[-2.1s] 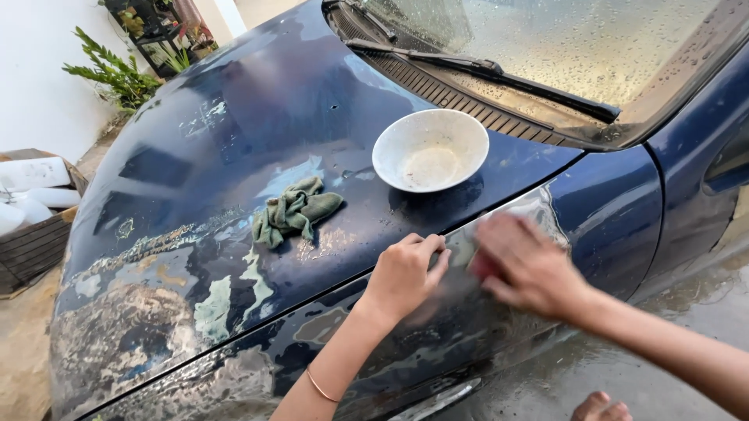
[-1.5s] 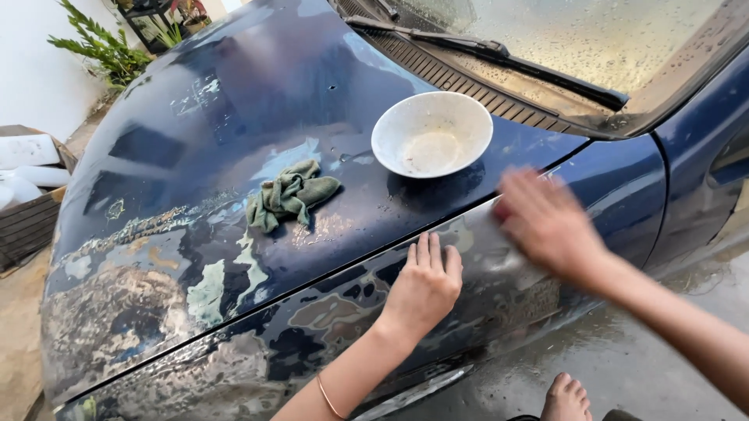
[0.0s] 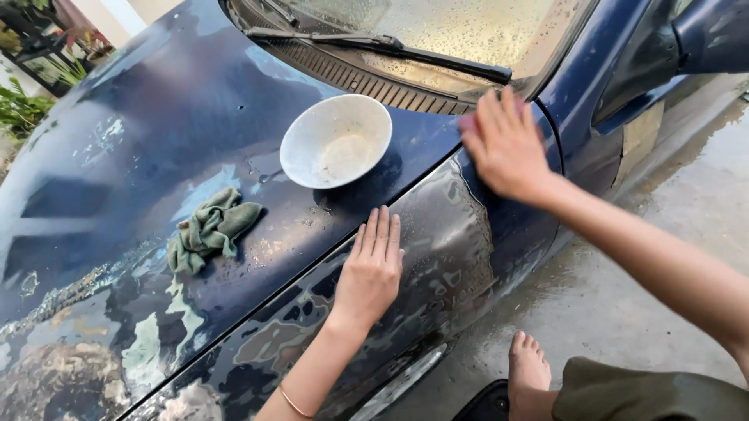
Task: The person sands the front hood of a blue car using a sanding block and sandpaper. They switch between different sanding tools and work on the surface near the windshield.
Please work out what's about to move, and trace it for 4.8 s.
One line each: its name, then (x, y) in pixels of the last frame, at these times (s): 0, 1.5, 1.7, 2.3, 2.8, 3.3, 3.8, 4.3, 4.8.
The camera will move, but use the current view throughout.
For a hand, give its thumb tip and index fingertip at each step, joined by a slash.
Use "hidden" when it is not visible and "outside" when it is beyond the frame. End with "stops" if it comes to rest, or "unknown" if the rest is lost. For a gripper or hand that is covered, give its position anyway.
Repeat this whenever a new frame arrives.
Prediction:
dark red sandpaper: (482, 126) (441, 211) (468, 149) (480, 135) (467, 157) (456, 198) (450, 218) (456, 231) (470, 251)
right hand: (462, 142)/(473, 112) (422, 226)/(410, 194) (455, 170)/(452, 136) (455, 140)/(464, 114) (439, 164)/(454, 130) (427, 215)/(423, 174) (422, 237)/(416, 198) (442, 253)/(427, 218) (457, 281)/(440, 250)

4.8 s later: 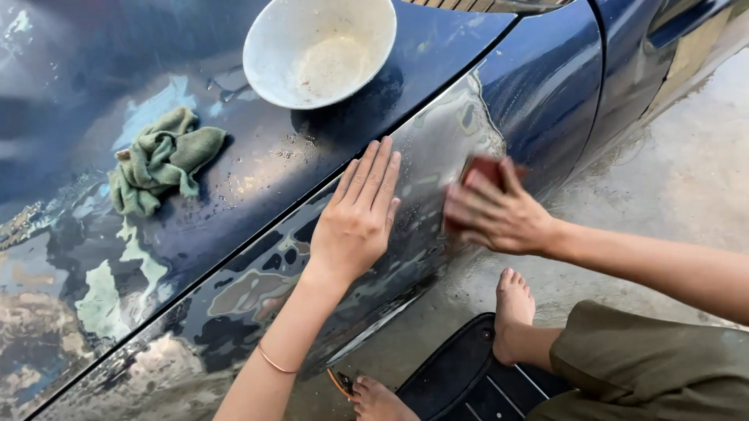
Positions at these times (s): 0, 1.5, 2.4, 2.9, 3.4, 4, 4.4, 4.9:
dark red sandpaper: (480, 191) (441, 133) (458, 101) (447, 116) (446, 110) (444, 100) (429, 139) (433, 146)
left hand: (397, 198)/(396, 156) (389, 203)/(392, 168) (389, 214)/(391, 179) (388, 215)/(390, 182) (390, 215)/(390, 180) (390, 216)/(393, 181) (388, 216)/(393, 183) (380, 212)/(384, 183)
right hand: (462, 224)/(445, 190) (419, 171)/(403, 127) (429, 138)/(414, 98) (422, 147)/(411, 117) (429, 143)/(409, 109) (435, 138)/(416, 102) (406, 182)/(394, 131) (415, 197)/(403, 133)

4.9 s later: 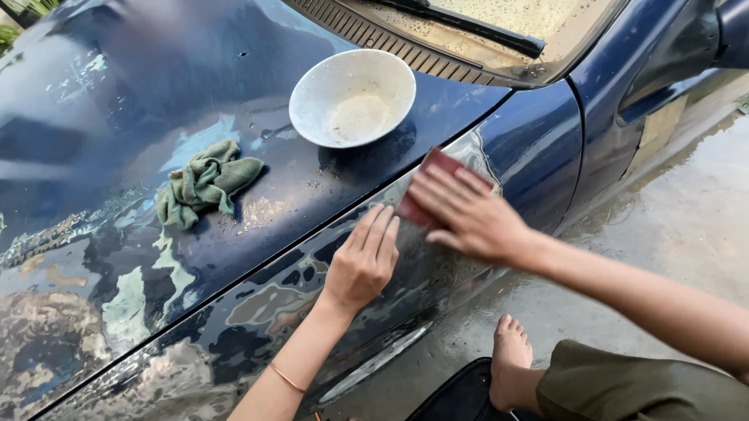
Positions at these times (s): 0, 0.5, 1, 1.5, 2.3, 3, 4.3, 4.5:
dark red sandpaper: (442, 188) (450, 188) (442, 181) (465, 154) (333, 263) (145, 367) (72, 340) (87, 348)
left hand: (394, 240)/(399, 216) (399, 240)/(398, 219) (399, 242)/(398, 222) (397, 245)/(394, 230) (313, 343)/(319, 326) (169, 419)/(186, 395) (85, 337)/(52, 342) (103, 347)/(75, 347)
right hand: (425, 231)/(417, 176) (434, 238)/(427, 174) (429, 228)/(420, 174) (443, 201)/(438, 149) (348, 324)/(306, 274) (182, 392)/(113, 404) (282, 329)/(216, 297) (288, 326)/(216, 284)

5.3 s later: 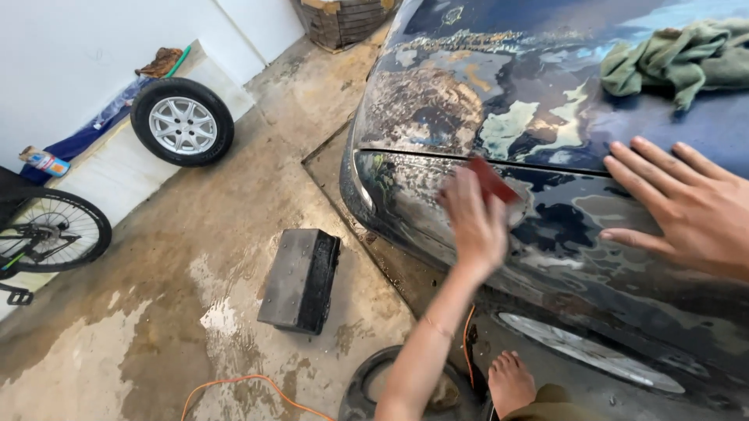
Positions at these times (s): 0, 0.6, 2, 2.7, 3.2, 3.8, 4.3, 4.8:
dark red sandpaper: (485, 186) (446, 169) (397, 164) (514, 201) (430, 162) (451, 162) (409, 172) (503, 195)
left hand: (489, 195)/(468, 171) (449, 178)/(422, 164) (407, 165)/(387, 156) (510, 215)/(514, 188) (443, 166)/(423, 152) (455, 171)/(442, 155) (421, 177)/(398, 166) (525, 194)/(495, 162)
right hand: (611, 246)/(606, 157) (609, 244)/(607, 158) (609, 239)/(610, 161) (609, 243)/(604, 162) (608, 243)/(604, 164) (594, 244)/(592, 165) stops

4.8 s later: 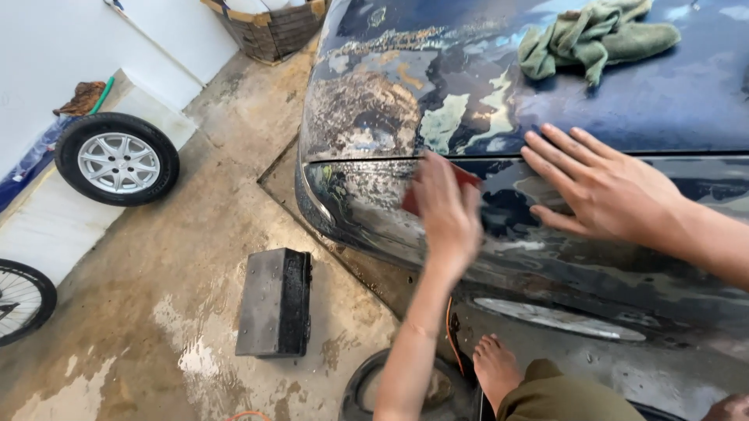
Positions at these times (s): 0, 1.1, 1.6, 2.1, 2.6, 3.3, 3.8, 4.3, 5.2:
dark red sandpaper: (442, 187) (619, 217) (517, 197) (504, 213) (490, 211) (494, 212) (488, 215) (494, 213) (414, 193)
crumpled green cloth: (593, 40) (593, 40) (593, 40) (593, 40) (559, 37) (553, 43) (467, 79) stops
left hand: (462, 183)/(430, 156) (633, 240)/(633, 189) (524, 208)/(506, 173) (522, 231)/(503, 195) (519, 233)/(499, 194) (521, 235)/(502, 196) (519, 235)/(497, 196) (522, 234)/(503, 194) (426, 197)/(396, 177)
right hand: (533, 220)/(520, 147) (713, 119)/(666, 92) (578, 181)/(570, 118) (532, 192)/(523, 137) (554, 132)/(554, 117) (562, 28)/(584, 49) unknown

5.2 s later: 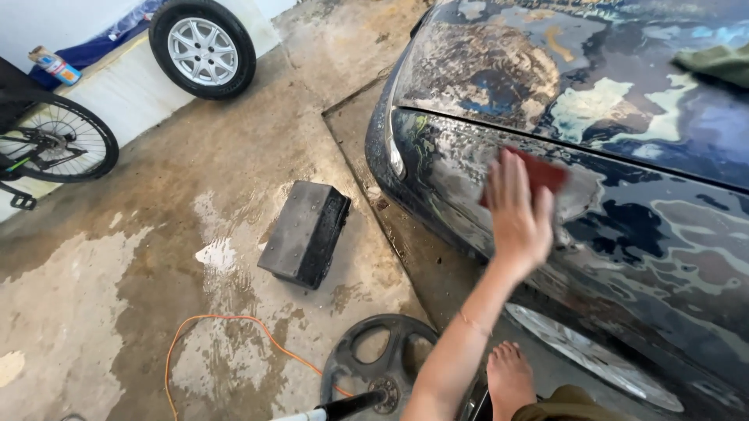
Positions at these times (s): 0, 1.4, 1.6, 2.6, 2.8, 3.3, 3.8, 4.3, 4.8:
dark red sandpaper: (527, 179) (457, 140) (560, 200) (529, 194) (464, 136) (463, 127) (479, 136) (499, 132) (544, 168)
left hand: (543, 188)/(510, 155) (468, 146)/(440, 131) (566, 218)/(551, 173) (543, 206)/(508, 171) (488, 150)/(457, 132) (481, 136)/(457, 117) (492, 148)/(472, 126) (511, 151)/(501, 132) (552, 179)/(536, 146)

